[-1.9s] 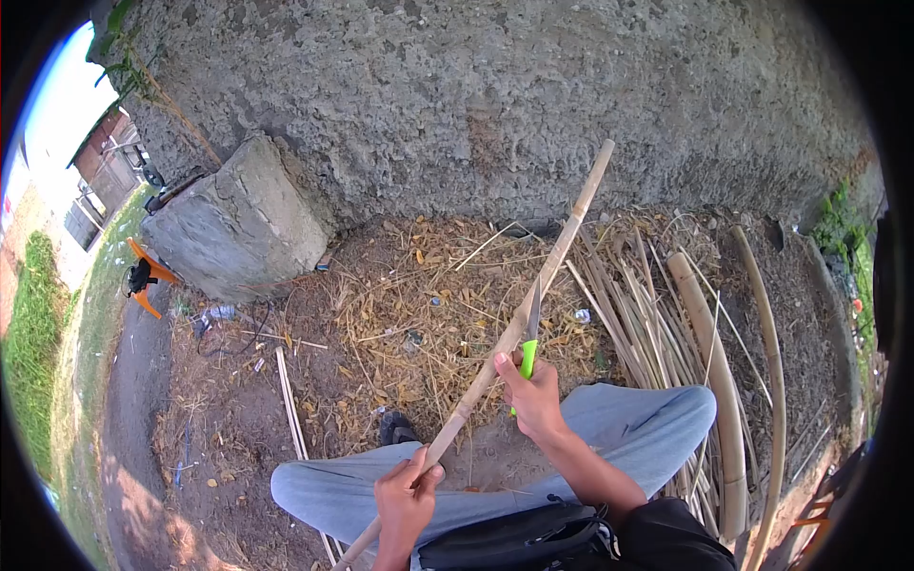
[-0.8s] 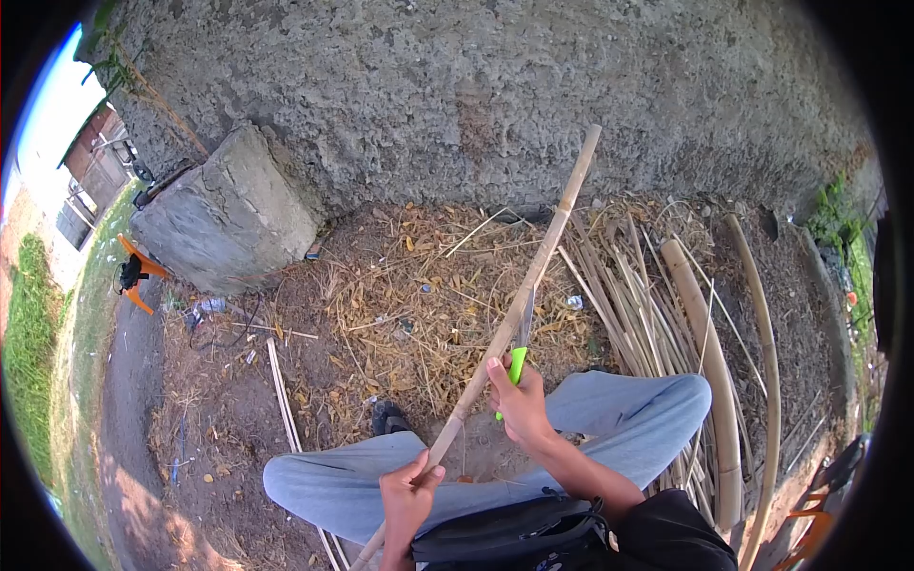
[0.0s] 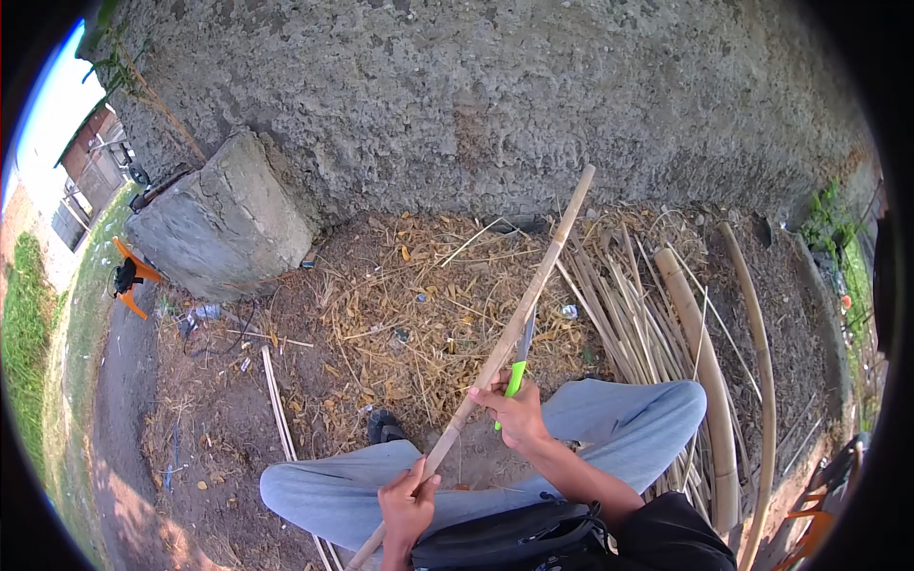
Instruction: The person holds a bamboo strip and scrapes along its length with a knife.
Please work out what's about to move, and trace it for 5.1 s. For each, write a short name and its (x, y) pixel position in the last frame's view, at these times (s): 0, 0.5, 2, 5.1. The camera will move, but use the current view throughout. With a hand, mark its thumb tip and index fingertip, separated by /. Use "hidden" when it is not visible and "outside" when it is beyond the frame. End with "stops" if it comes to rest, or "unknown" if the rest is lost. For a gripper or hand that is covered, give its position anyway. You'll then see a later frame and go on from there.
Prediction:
long flat bamboo strip: (487, 374) (476, 340) (490, 373) hidden
knife with green handle: (520, 363) (488, 386) (532, 323) hidden
left hand: (436, 480)/(425, 460) (424, 485)/(416, 467) (406, 535)/(414, 549) unknown
right hand: (472, 394)/(485, 384) (485, 401)/(484, 389) (537, 334)/(544, 322) unknown

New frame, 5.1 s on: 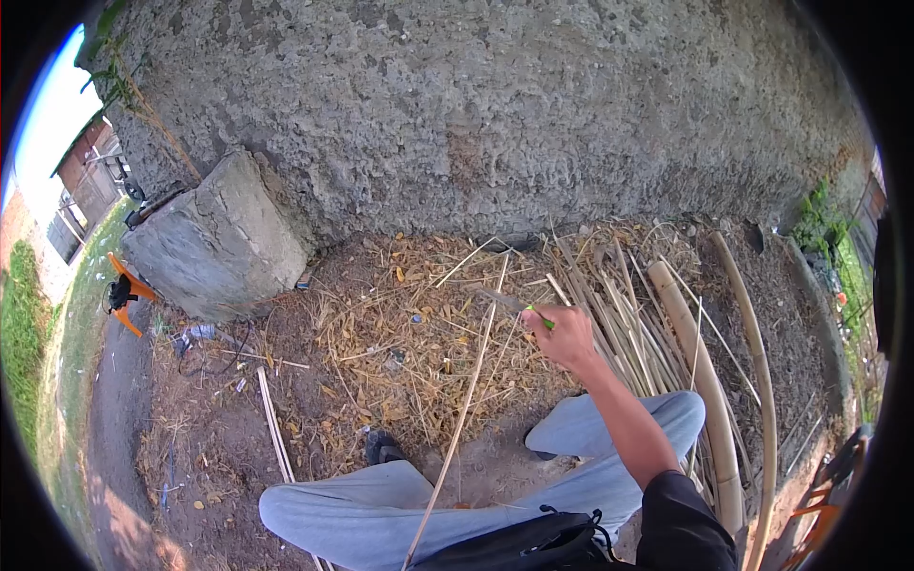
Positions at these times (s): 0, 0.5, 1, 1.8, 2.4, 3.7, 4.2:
long flat bamboo strip: hidden hidden hidden (480, 417) (474, 401) (459, 417) (475, 441)
knife with green handle: hidden hidden hidden (545, 321) (510, 378) (499, 402) (577, 326)

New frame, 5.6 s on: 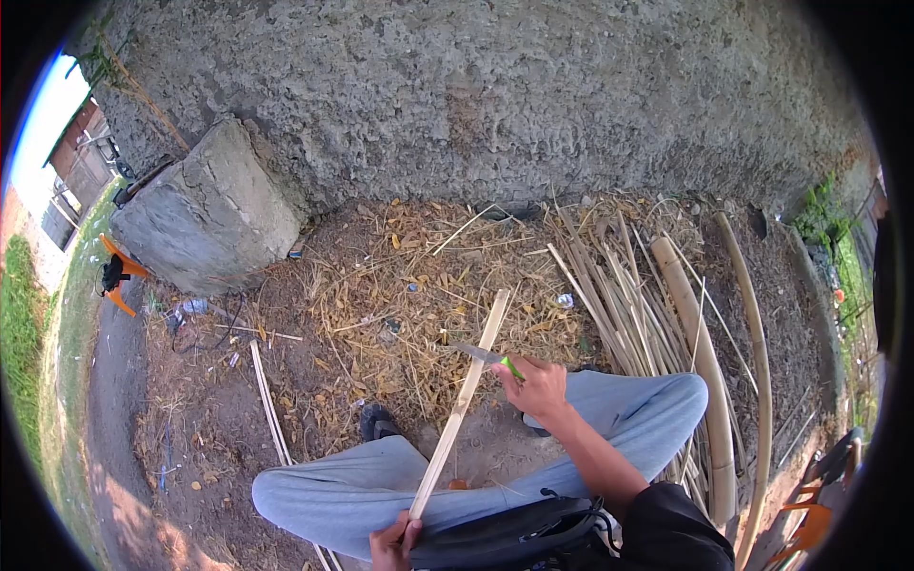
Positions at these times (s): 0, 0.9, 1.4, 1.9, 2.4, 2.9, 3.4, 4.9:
long flat bamboo strip: (461, 405) (447, 421) (445, 397) (437, 392) (442, 400) (442, 407) (460, 414) (445, 391)
knife with green handle: (501, 360) (550, 326) (496, 388) (512, 406) (464, 401) (465, 398) (499, 356) (487, 379)
left hand: (415, 522)/(416, 527) (395, 545)/(397, 546) (411, 521)/(421, 533) (411, 514)/(422, 531) (410, 513)/(419, 534) (408, 523)/(418, 539) (416, 532)/(420, 537) (396, 507)/(411, 527)
right hand: (497, 366)/(510, 363) (556, 314)/(547, 340) (499, 392)/(504, 383) (515, 396)/(528, 396) (472, 405)/(474, 397) (468, 406)/(475, 394) (495, 372)/(505, 364) (489, 391)/(492, 379)

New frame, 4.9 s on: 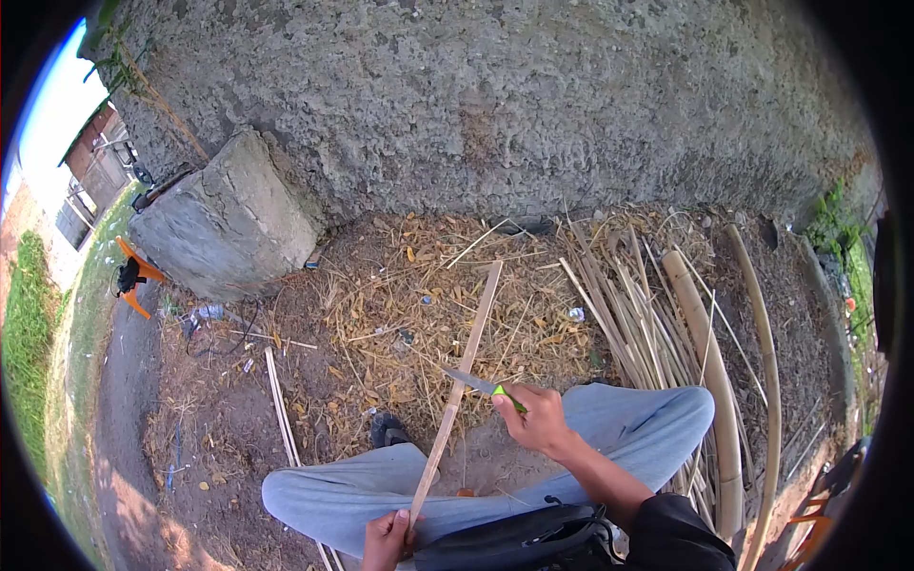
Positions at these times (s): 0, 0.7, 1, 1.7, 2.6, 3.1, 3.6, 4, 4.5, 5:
long flat bamboo strip: (454, 400) (475, 408) (479, 413) (474, 408) (466, 402) (476, 399) (462, 408) (455, 404) (453, 406) (469, 421)
knife with green handle: (494, 388) (505, 380) (535, 339) (488, 416) (478, 412) (487, 412) (487, 403) (481, 393) (483, 389) (525, 337)
right hand: (496, 399)/(500, 388) (500, 396)/(508, 385) (537, 343)/(544, 342) (491, 423)/(497, 414) (478, 420)/(486, 408) (488, 421)/(492, 409) (488, 411)/(497, 400) (482, 397)/(491, 388) (481, 396)/(492, 386) (519, 349)/(527, 346)

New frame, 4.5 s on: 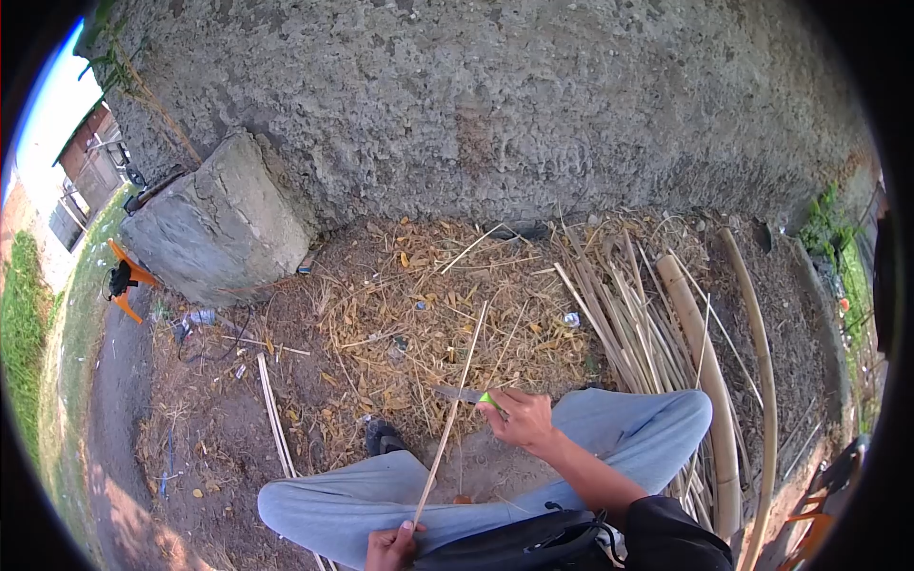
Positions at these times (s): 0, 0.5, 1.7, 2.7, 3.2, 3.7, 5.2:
long flat bamboo strip: (451, 414) (468, 430) (449, 410) (461, 418) (492, 417) (487, 421) (482, 415)
knife with green handle: (481, 397) (524, 344) (518, 383) (498, 371) (573, 316) (546, 378) (546, 415)
left hand: (407, 524)/(410, 549) (413, 533)/(419, 553) (407, 523)/(408, 546) (409, 526)/(411, 552) (421, 528)/(431, 541) (421, 526)/(435, 542) (406, 526)/(406, 537)
right hand: (480, 404)/(490, 394) (517, 356)/(525, 353) (523, 385)/(507, 396) (497, 380)/(505, 371) (580, 316)/(561, 329) (533, 383)/(547, 392) (534, 413)/(543, 400)

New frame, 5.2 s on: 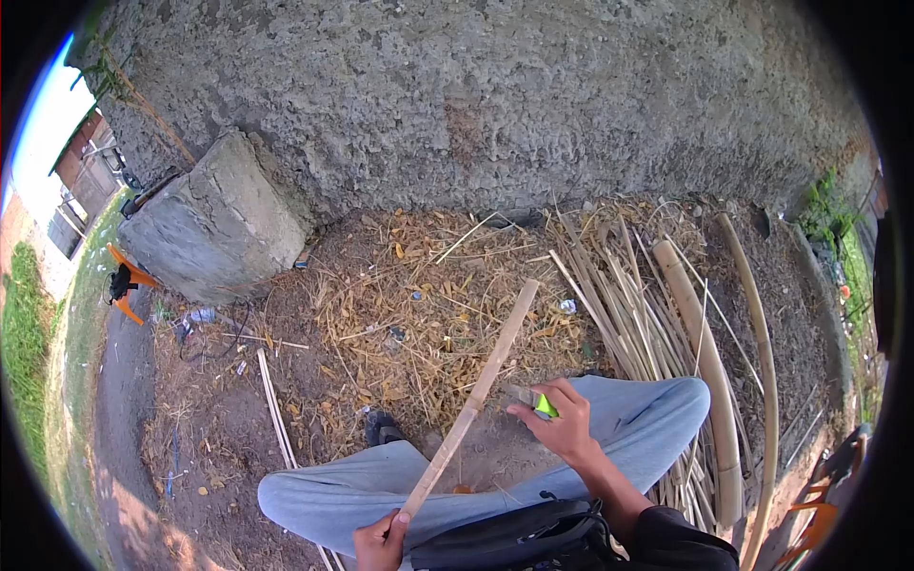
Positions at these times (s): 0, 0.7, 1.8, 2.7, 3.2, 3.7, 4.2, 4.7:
long flat bamboo strip: (474, 403) (372, 446) (562, 173) (553, 314) (556, 313) (481, 336) (472, 352) (473, 357)
knife with green handle: (537, 401) (479, 420) (480, 377) (473, 473) (499, 443) (465, 438) (437, 494) (470, 429)
left hand: (401, 514)/(402, 526) (369, 465)/(342, 448) (421, 428)/(419, 410) (431, 499)/(439, 498) (430, 504)/(438, 517) outside outside outside
right hand: (525, 399)/(534, 386) (503, 410)/(482, 390) (440, 395)/(463, 371) (477, 486)/(482, 467) (499, 457)/(512, 444) (466, 448)/(470, 439) (443, 503)/(446, 486) (470, 439)/(478, 429)

